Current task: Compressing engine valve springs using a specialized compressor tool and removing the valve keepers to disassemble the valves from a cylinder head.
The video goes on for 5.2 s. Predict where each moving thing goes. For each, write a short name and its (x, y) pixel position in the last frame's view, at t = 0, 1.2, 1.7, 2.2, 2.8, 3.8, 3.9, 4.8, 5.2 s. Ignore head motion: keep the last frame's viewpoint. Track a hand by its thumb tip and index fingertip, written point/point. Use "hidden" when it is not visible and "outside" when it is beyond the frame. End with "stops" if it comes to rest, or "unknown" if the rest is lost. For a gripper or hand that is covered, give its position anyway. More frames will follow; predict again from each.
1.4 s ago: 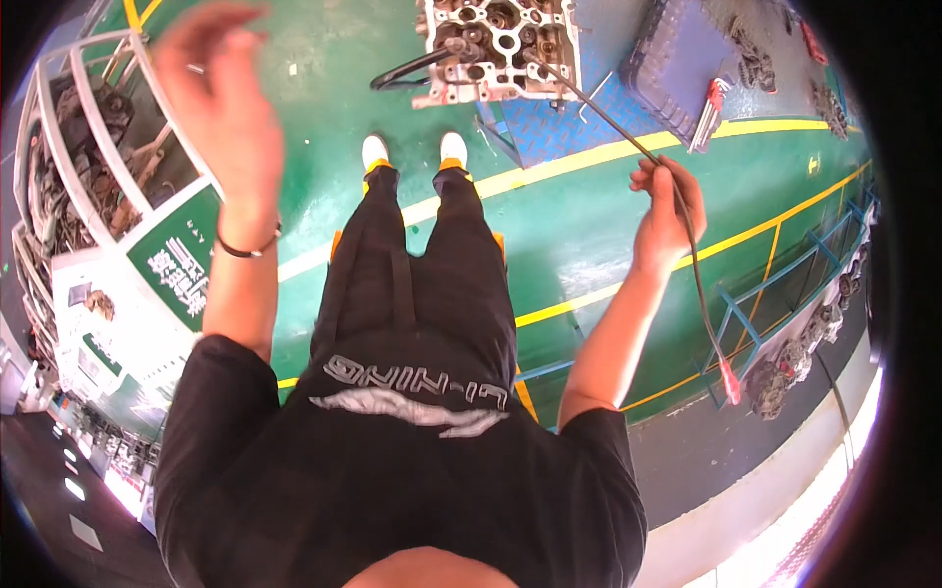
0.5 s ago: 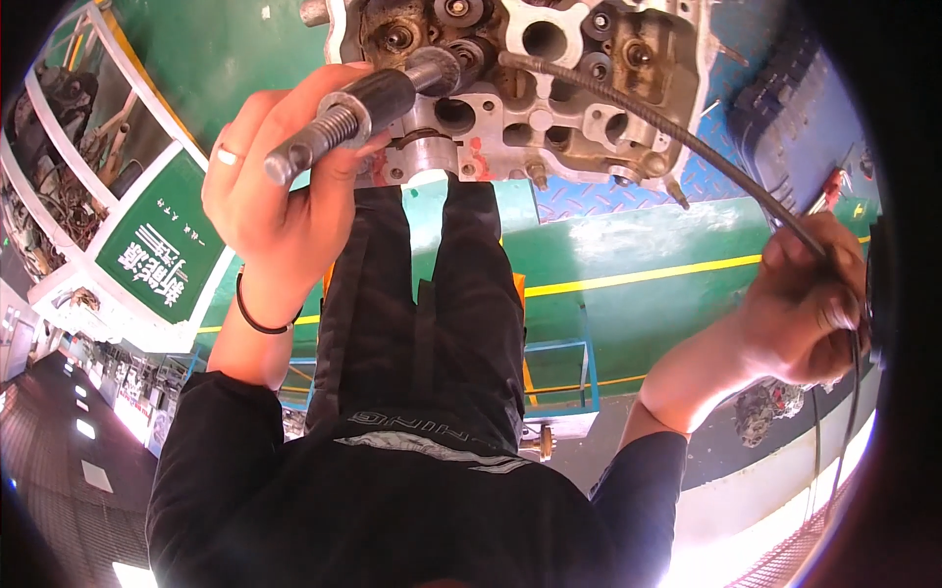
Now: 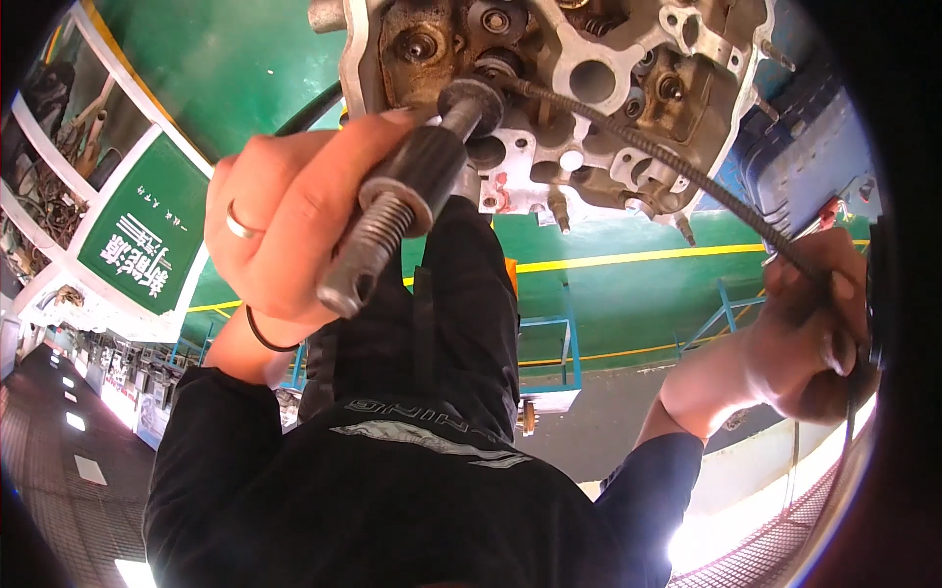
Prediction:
flexible magnetic pickup tool with red handle: (787, 250) (690, 203) (708, 200) (648, 143) (721, 220) (734, 278) (733, 290) (664, 318) (665, 315)
black C-clamp valve spring compressor: (415, 173) (463, 257) (467, 273) (499, 287) (484, 242) (387, 91) (379, 91) (380, 120) (392, 136)
left hand: (416, 166)/(388, 101) (424, 189)/(438, 139) (405, 207)/(417, 142) (423, 204)/(423, 148) (402, 191)/(418, 147) (442, 98)/(368, 83) (446, 88)/(371, 90) (422, 63)/(369, 125) (452, 87)/(390, 140)
right hand: (849, 336)/(828, 265) (738, 257)/(726, 231) (809, 292)/(747, 246) (709, 185)/(703, 174) (608, 114)/(630, 122) (712, 179)/(677, 161) (704, 165)/(674, 148) (648, 75)/(638, 50) (650, 75)/(637, 46)

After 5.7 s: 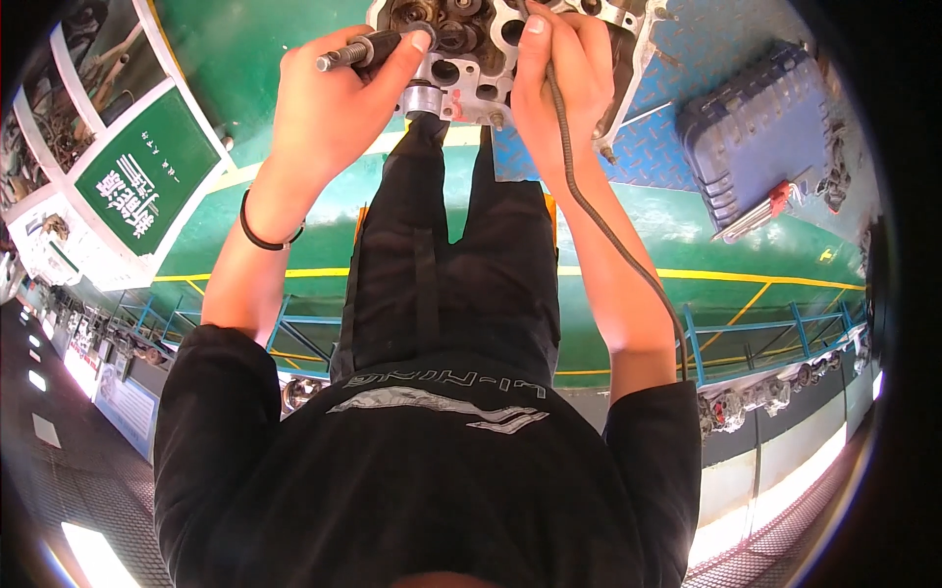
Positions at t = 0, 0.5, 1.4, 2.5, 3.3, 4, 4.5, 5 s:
flexible magnetic pickup tool with red handle: (581, 200) (583, 202) (587, 112) (576, 35) outside outside outside outside
black C-clamp valve spring compressor: (377, 49) (437, 62) (427, 94) (464, 106) (456, 84) (454, 85) (462, 87) (462, 75)
left hand: (428, 43)/(387, 75) (467, 60)/(424, 90) (461, 131)/(414, 61) (474, 124)/(430, 64) (458, 104)/(444, 55) (454, 110)/(443, 59) (459, 115)/(450, 67) (458, 100)/(454, 57)
right hand: (542, 21)/(539, 3) (539, 20)/(539, 0) (557, 40)/(553, 14) (523, 44)/(535, 30) (495, 15)/(502, 12) (497, 12)/(513, 5) (496, 32)/(498, 19) outside

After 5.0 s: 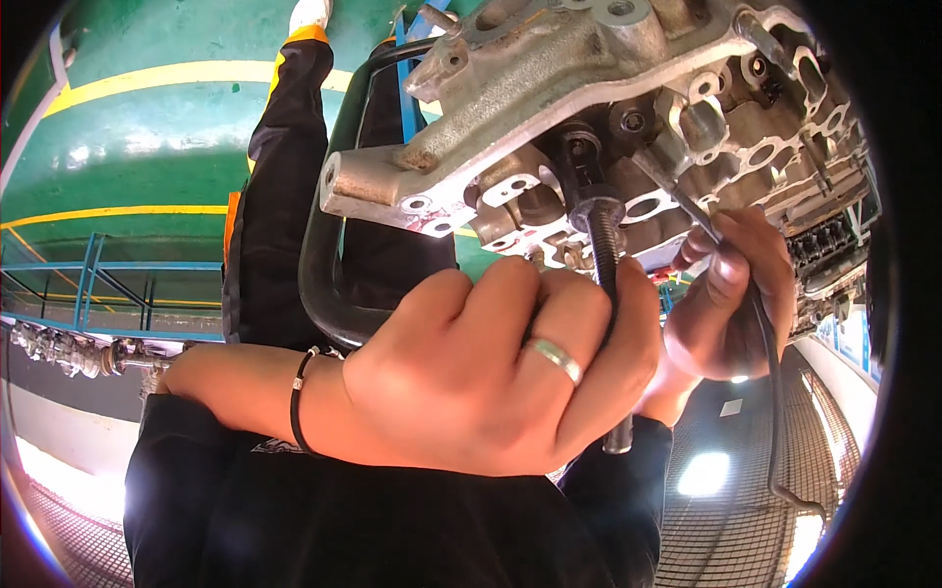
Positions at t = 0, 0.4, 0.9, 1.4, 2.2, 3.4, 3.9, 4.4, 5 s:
flexible magnetic pickup tool with red handle: (758, 301) (744, 298) (745, 295) (735, 275) (757, 376) (734, 288) (735, 278) (746, 297) (752, 357)
black C-clamp valve spring compressor: (608, 294) (598, 290) (617, 283) (604, 285) (605, 331) (615, 280) (613, 273) (612, 278) (604, 337)
left hand: (568, 299)/(614, 257) (577, 299)/(611, 260) (593, 299)/(614, 256) (573, 305)/(612, 267) (576, 301)/(611, 246) (629, 316)/(618, 251) (629, 316)/(619, 258) (621, 321)/(613, 254) (517, 335)/(595, 276)
right hand: (726, 249)/(716, 223) (690, 224)/(688, 202) (652, 208)/(671, 191) (677, 216)/(677, 189) (759, 404)/(754, 348) (686, 228)/(683, 206) (684, 224)/(683, 194) (734, 291)/(716, 237) (758, 378)/(753, 318)

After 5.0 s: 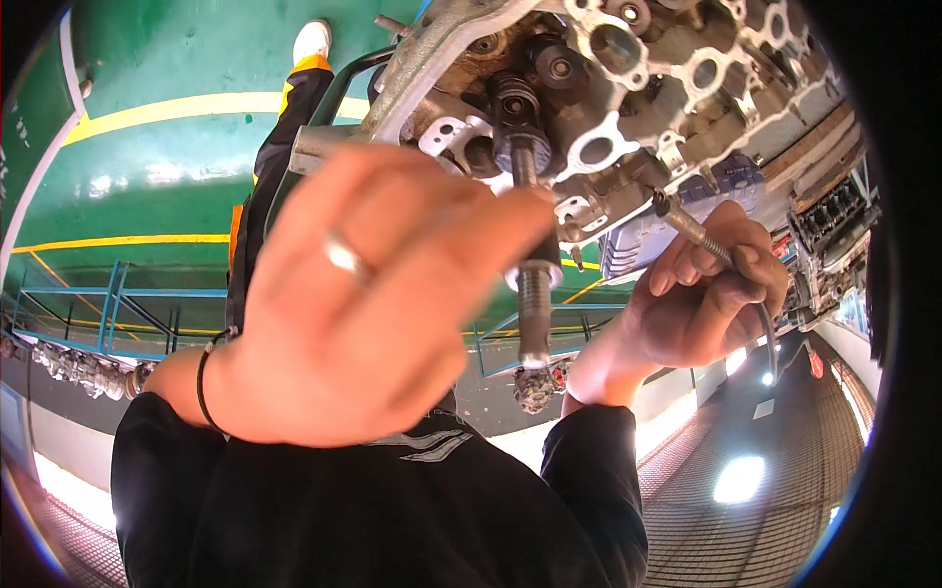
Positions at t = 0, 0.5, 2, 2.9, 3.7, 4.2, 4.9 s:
flexible magnetic pickup tool with red handle: (748, 287) (766, 363) (613, 364) (715, 291) (715, 217) (711, 212) (673, 276)
black C-clamp valve spring compressor: (533, 253) (533, 253) (533, 253) (488, 201) (539, 263) (572, 267) (579, 290)
small metal valve keeper: (659, 200) (669, 267) hidden hidden hidden hidden hidden
left hand: (445, 263)/(498, 181) (595, 277)/(666, 236) (698, 200)/(709, 192) (448, 251)/(398, 195) (488, 299)/(419, 246) (506, 292)/(425, 255) (501, 309)/(419, 245)
right hand: (760, 309)/(738, 243) (765, 367)/(750, 290) (611, 340)/(607, 325) (689, 236)/(681, 208) (612, 150)/(620, 133) (601, 159)/(608, 127) (587, 210)/(588, 138)

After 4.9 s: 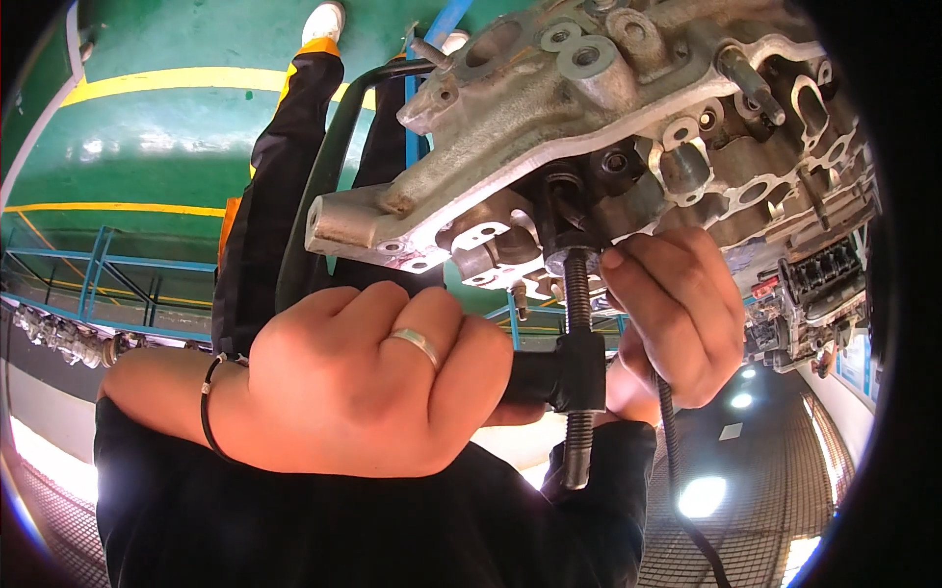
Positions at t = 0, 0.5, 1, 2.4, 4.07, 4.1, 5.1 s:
flexible magnetic pickup tool with red handle: (665, 394) (689, 371) (703, 373) (636, 399) (681, 354) (681, 353) (688, 361)
black C-clamp valve spring compressor: (575, 370) (565, 382) (571, 385) (581, 400) (572, 396) (573, 396) (583, 369)
left hand: (503, 393)/(435, 336) (509, 410)/(427, 322) (502, 405)/(423, 326) (492, 412)/(416, 328) (482, 405)/(407, 323) (481, 405)/(408, 323) (498, 390)/(431, 328)
right hand: (601, 304)/(624, 247) (615, 289)/(645, 250) (616, 275)/(633, 212) (612, 310)/(613, 259) (595, 321)/(633, 256) (593, 321)/(632, 255) (667, 366)/(676, 309)

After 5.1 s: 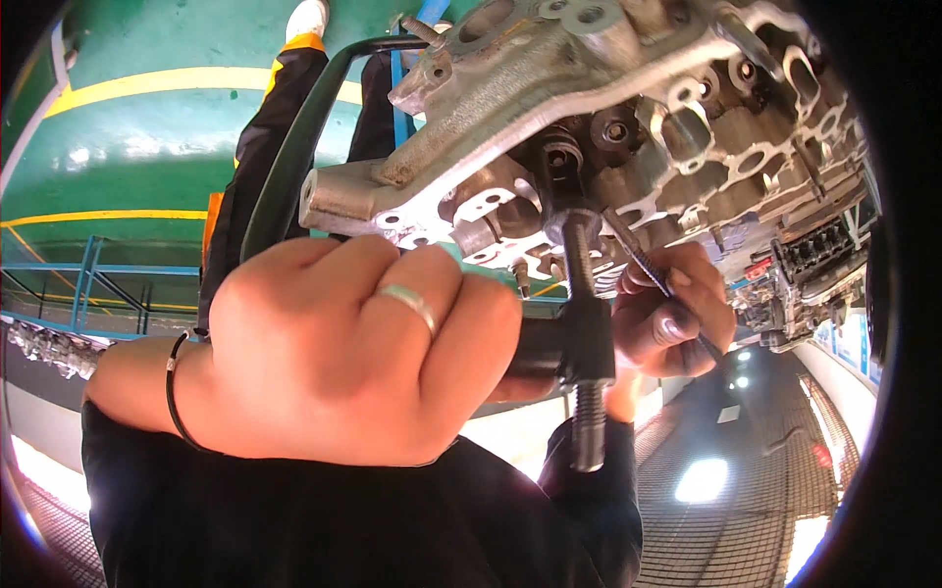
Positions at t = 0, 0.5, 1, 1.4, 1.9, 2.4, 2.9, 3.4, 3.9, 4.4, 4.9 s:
flexible magnetic pickup tool with red handle: (692, 326) (579, 341) (604, 335) (597, 338) (600, 345) (603, 339) stops
black C-clamp valve spring compressor: (583, 341) (549, 328) (545, 363) (562, 361) (555, 364) (556, 367) (559, 366) (558, 369) (560, 370) (556, 375) (537, 378)
left hand: (496, 364)/(422, 296) (490, 374)/(419, 274) (502, 366)/(406, 301) (513, 366)/(417, 295) (508, 367)/(415, 295) (508, 361)/(415, 293) (511, 368)/(421, 296) (510, 362)/(417, 297) (514, 360)/(426, 291) (504, 362)/(426, 291) (482, 357)/(416, 302)
right hand: (671, 332)/(676, 275) (549, 295)/(572, 274) (554, 282)/(580, 259) (548, 274)/(572, 249) (552, 285)/(576, 265) (550, 278)/(576, 255) (548, 275)/(578, 252) (547, 277)/(578, 256) (544, 276)/(578, 254) (544, 278)/(575, 255) (548, 286)/(582, 263)

